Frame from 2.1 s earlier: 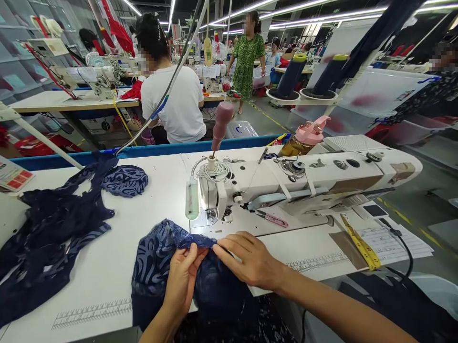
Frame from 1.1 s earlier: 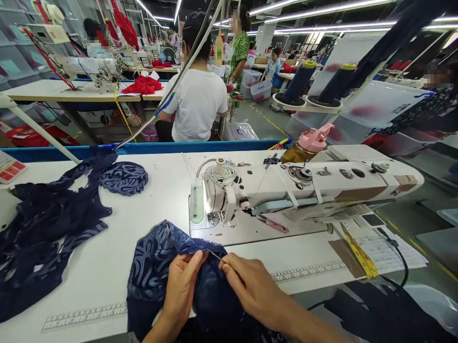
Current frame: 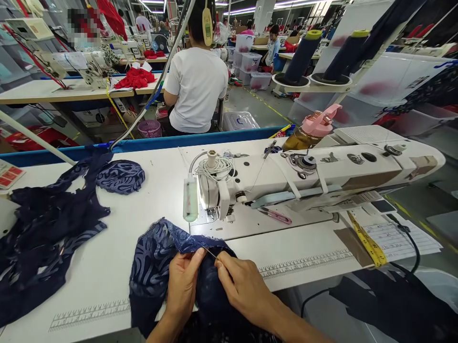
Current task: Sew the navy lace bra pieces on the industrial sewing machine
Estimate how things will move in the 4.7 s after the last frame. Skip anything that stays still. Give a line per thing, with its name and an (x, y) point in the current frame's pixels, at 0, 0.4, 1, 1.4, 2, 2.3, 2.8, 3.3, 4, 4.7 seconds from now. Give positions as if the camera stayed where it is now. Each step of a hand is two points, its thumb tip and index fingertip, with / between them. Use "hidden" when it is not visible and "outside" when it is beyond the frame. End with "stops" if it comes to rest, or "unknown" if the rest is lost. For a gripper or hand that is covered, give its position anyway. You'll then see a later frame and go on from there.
navy lace bra piece: (188, 270) (187, 270) (192, 273) (194, 274) (203, 287) (202, 298) (188, 305) (183, 298) (191, 289) (195, 297)
pink-handled awl: (219, 260) (218, 260) (216, 258) (221, 253) (226, 252) (214, 267) (217, 246) (211, 248) (216, 248) (208, 250)
left hand: (203, 248)/(202, 238) (203, 249)/(202, 241) (209, 252)/(206, 239) (213, 259)/(214, 261) (214, 264)/(215, 267) (210, 267)/(212, 278) (200, 270)/(196, 258) (180, 253)/(179, 263) (188, 243)/(189, 257) (199, 255)/(199, 259)
right hand: (222, 262)/(225, 276) (220, 263)/(223, 276) (218, 260)/(217, 272) (225, 256)/(223, 267) (230, 260)/(225, 262) (215, 275)/(202, 278) (218, 268)/(215, 256) (207, 261)/(213, 273) (204, 253)/(205, 256) (208, 247)/(206, 252)

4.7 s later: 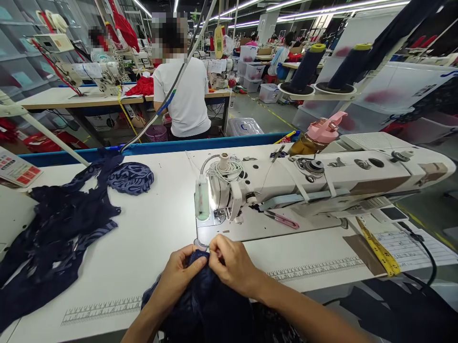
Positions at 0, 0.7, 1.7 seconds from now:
right hand: (216, 249)/(215, 253) (217, 254)/(216, 258) (220, 258)/(222, 258)

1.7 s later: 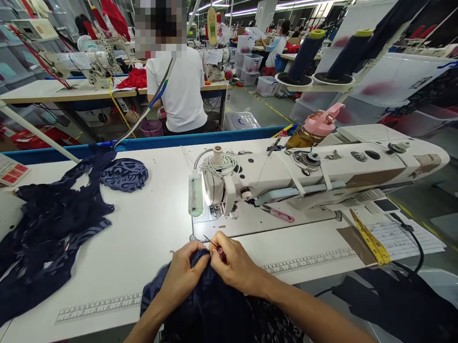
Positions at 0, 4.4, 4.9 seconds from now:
navy lace bra piece: (200, 297) (77, 254) (117, 250)
pink-handled awl: (219, 250) (134, 217) (175, 228)
left hand: (208, 253)/(209, 256) (107, 257)/(110, 248) unknown
right hand: (215, 253)/(217, 253) (110, 237)/(119, 223) unknown

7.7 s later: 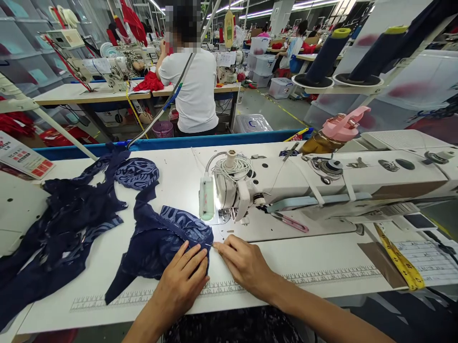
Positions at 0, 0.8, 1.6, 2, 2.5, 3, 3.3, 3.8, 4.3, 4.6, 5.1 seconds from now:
navy lace bra piece: (163, 242) (164, 245) (149, 241) (151, 242) (141, 248) (159, 256) (168, 266) (178, 261) (165, 266) (169, 265) (183, 260)
pink-handled awl: (218, 247) (220, 248) (286, 217) (245, 247) (195, 257) (204, 267) (209, 272) (299, 216) (308, 219) stops
left hand: (206, 273)/(212, 262) (199, 275)/(205, 270) (175, 239)/(177, 246) (182, 248)/(184, 246) (181, 265)/(182, 260) (188, 264)/(195, 257) (205, 236)/(218, 231) (212, 237)/(217, 236) (198, 243)/(197, 238) (209, 230)/(204, 228) (211, 217)/(216, 214)
right hand: (227, 250)/(214, 246) (225, 250)/(216, 250) (288, 217)/(285, 212) (244, 244)/(236, 239) (195, 249)/(184, 252) (211, 243)/(203, 249) (210, 251)/(206, 258) (294, 217)/(288, 212) (207, 250)/(211, 256) (208, 246)/(211, 253) (217, 245)/(215, 236)

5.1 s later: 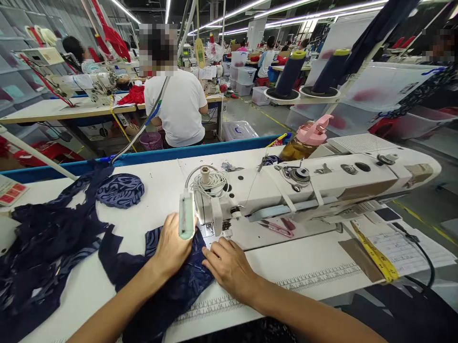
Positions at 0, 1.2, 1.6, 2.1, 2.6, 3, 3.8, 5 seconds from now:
navy lace bra piece: (168, 281) (161, 256) (160, 254) (159, 248) (158, 240) (158, 239) (155, 233) (156, 229)
left hand: (196, 231)/(201, 226) (202, 243)/(210, 234) (200, 242)/(207, 233) (200, 239)/(204, 235) (196, 236)/(207, 231) (197, 246)/(211, 239) (195, 246)/(208, 241) (197, 237)/(205, 236)
right hand: (204, 259)/(202, 249) (213, 250)/(213, 240) (213, 251)/(215, 244) (214, 247)/(213, 243) (216, 243)/(212, 239) (218, 245)/(215, 244) (218, 245)/(215, 244) (223, 240)/(222, 245)

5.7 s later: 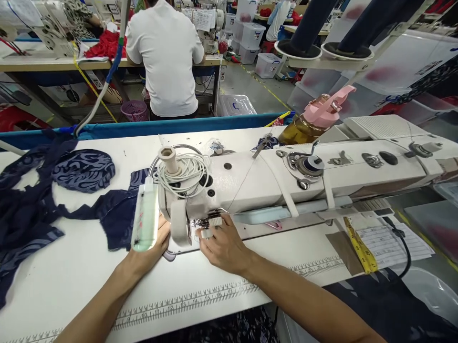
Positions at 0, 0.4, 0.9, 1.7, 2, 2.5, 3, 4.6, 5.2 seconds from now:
navy lace bra piece: (125, 214) (111, 226) (108, 252) (108, 252) (107, 251) (107, 252) (108, 251) outside (182, 270)
pink thread snips with black blades: (274, 225) (274, 225) (268, 233) (186, 263) (167, 273) (166, 271) (160, 269) (260, 219) (260, 219)
left hand: (168, 228)/(168, 237) (148, 239)/(165, 231) (150, 269)/(160, 259) (152, 265)/(159, 261) stops
right hand: (203, 235)/(201, 236) (206, 229)/(198, 231) (235, 229)/(228, 229) (193, 258)/(203, 257) (173, 261)/(183, 258) (173, 263)/(187, 260) (168, 260)/(181, 259) (262, 321)/(241, 311) (219, 259)/(211, 252)

